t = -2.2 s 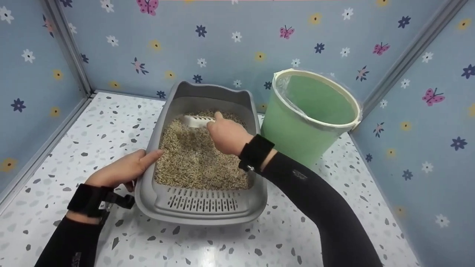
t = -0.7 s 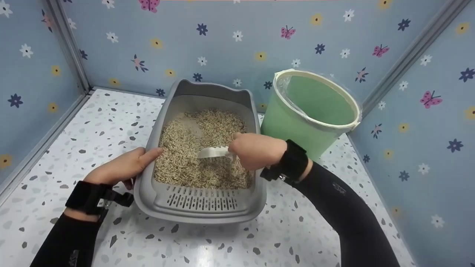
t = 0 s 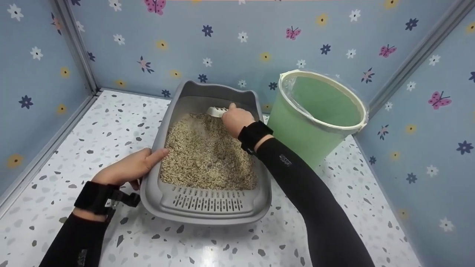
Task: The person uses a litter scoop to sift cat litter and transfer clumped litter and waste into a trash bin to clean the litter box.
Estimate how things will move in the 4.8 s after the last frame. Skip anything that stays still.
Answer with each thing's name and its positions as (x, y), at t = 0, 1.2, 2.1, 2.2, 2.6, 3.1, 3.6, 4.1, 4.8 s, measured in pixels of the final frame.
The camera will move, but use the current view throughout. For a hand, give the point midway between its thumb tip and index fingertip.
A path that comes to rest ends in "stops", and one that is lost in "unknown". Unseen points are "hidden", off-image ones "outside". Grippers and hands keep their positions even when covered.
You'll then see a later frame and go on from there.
white slotted litter scoop: (217, 112) (225, 135) (205, 153) (214, 156) (225, 141) (221, 139) (233, 158) (229, 130) (230, 155)
right hand: (225, 118) (244, 148) (224, 152) (233, 155) (247, 148) (238, 143) (259, 163) (245, 137) (245, 159)

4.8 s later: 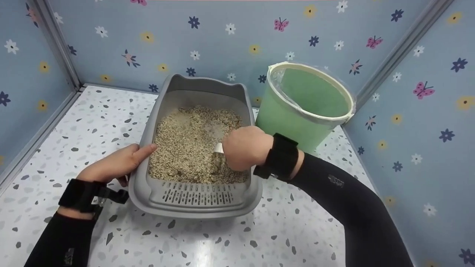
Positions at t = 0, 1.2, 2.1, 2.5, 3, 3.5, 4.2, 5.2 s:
gray plastic litter box: (198, 149) (198, 150) (197, 150) (197, 149) (198, 150) (200, 149) (193, 148) (184, 150)
white slotted litter scoop: (220, 149) (200, 123) (202, 141) (215, 150) stops
left hand: (145, 149) (145, 149) (145, 149) (145, 149) (144, 151) (143, 170) (129, 149) (101, 143)
right hand: (234, 152) (210, 123) (206, 159) (245, 146) (252, 149) (251, 151) (243, 164) (238, 162)

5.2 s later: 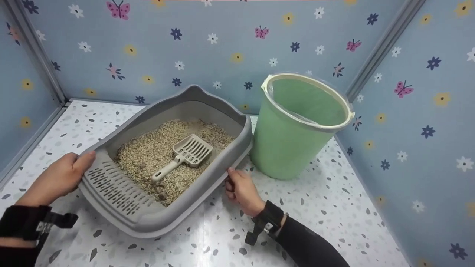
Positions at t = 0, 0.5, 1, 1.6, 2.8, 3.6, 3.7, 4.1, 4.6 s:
right hand: (224, 169) (237, 157) (238, 167) (246, 170) (248, 179) (247, 180) (247, 184) (249, 167) (244, 188)

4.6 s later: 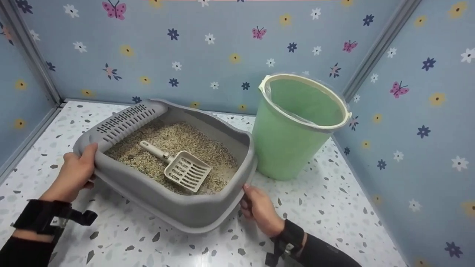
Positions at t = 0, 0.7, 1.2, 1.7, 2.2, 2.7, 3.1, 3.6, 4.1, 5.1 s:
gray plastic litter box: (172, 162) (175, 163) (176, 165) (179, 162) (181, 162) (185, 160) stops
left hand: (83, 148) (100, 144) (115, 159) (122, 147) (125, 150) (131, 143) (129, 140) (132, 139) (134, 136) (132, 135)
right hand: (240, 187) (244, 181) (248, 172) (247, 179) unknown

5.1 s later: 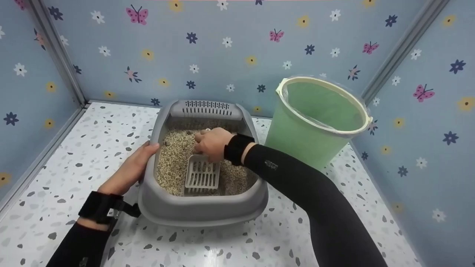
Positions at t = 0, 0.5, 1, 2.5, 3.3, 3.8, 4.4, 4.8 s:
white slotted litter scoop: (203, 171) (214, 172) (213, 164) (189, 135) (193, 126) (183, 125) (189, 127) (203, 131)
right hand: (200, 153) (202, 149) (214, 136) (199, 127) (209, 126) (196, 127) (208, 129) (221, 129)

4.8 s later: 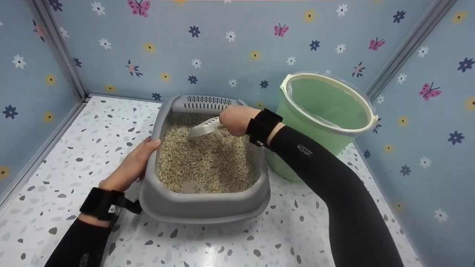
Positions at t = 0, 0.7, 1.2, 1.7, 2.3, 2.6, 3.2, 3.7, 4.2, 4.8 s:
white slotted litter scoop: (206, 128) (195, 135) (218, 130) (204, 123) (219, 131) (213, 123) (212, 122) (223, 124) (221, 131) (239, 131)
right hand: (224, 125) (208, 124) (229, 121) (220, 118) (235, 121) (227, 126) (226, 126) (232, 121) (232, 123) (243, 113)

